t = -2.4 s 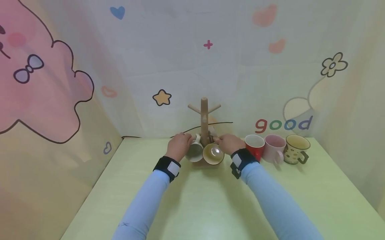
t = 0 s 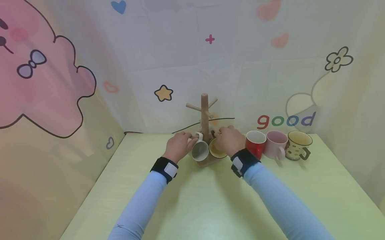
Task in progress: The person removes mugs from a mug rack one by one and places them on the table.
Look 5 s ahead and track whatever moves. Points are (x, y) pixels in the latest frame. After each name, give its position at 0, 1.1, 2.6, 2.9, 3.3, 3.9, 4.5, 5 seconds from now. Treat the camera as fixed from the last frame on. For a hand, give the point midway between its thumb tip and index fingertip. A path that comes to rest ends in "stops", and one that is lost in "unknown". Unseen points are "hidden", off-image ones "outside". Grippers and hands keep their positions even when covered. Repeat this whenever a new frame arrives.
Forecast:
left hand: (197, 138) (201, 141) (202, 151) (204, 150) (205, 150) (204, 150) stops
right hand: (218, 134) (222, 128) (221, 163) (221, 164) (222, 166) stops

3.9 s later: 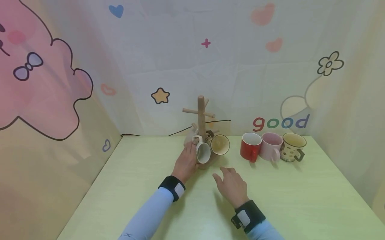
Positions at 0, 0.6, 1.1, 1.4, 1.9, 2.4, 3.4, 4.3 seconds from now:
short white mug: (202, 152) (201, 153) (201, 154) (199, 156) (201, 162) (208, 171) (218, 195) (217, 202)
left hand: (200, 152) (200, 152) (199, 154) (199, 156) (202, 162) (211, 169) (218, 189) (215, 193)
right hand: (218, 169) (219, 169) (221, 168) (222, 168) (227, 165) (229, 166) (225, 177) (226, 191)

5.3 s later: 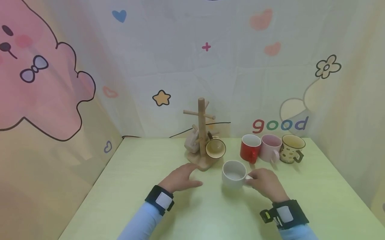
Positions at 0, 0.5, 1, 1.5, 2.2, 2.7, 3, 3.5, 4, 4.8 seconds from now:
short white mug: (234, 175) (256, 171) (285, 171) (301, 172) (305, 174) stops
left hand: (203, 171) (189, 175) (190, 175) (191, 176) (192, 177) (192, 177) (192, 177) (191, 176) (191, 171) (194, 154)
right hand: (244, 178) (264, 176) (291, 178) (306, 178) (307, 181) (307, 181) (307, 181) (308, 178) (304, 163) (244, 151)

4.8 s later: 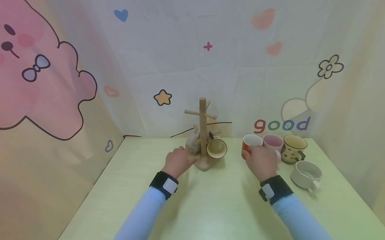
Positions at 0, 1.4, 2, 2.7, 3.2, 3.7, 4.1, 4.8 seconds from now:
left hand: (195, 154) (200, 145) (198, 139) (194, 129) (197, 129) (196, 130) (193, 131) (191, 134)
right hand: (245, 151) (220, 131) (215, 132) (202, 147) (203, 146) (204, 146) (207, 146) (213, 145)

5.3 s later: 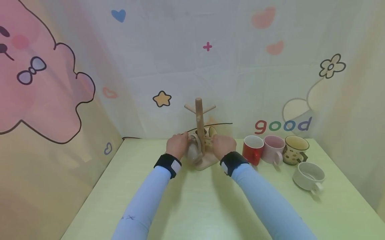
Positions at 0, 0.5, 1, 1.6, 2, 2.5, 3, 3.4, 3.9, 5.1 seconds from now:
left hand: (191, 138) (193, 139) (194, 141) (194, 141) (193, 143) (185, 149) (182, 162) (185, 159) (189, 155) (189, 151)
right hand: (216, 141) (217, 138) (218, 137) (218, 136) (226, 143) (229, 160) (236, 181) (239, 190) (237, 190) (241, 192)

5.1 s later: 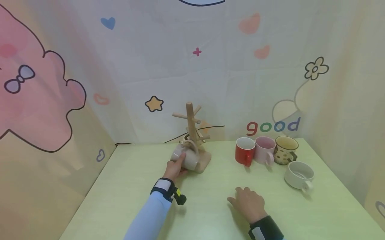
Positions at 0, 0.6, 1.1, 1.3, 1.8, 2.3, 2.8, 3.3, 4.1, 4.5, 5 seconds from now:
tall gray-beige mug: (186, 157) (185, 158) (183, 159) (181, 159) (176, 161) (183, 166) (193, 165) (202, 168) (214, 175) stops
left hand: (183, 154) (182, 155) (180, 155) (179, 155) (174, 158) (181, 161) (190, 160) (201, 162) (213, 171) stops
right hand: (234, 194) (234, 194) (233, 194) (233, 194) (234, 192) (231, 186) (230, 182) (227, 175) (224, 183) stops

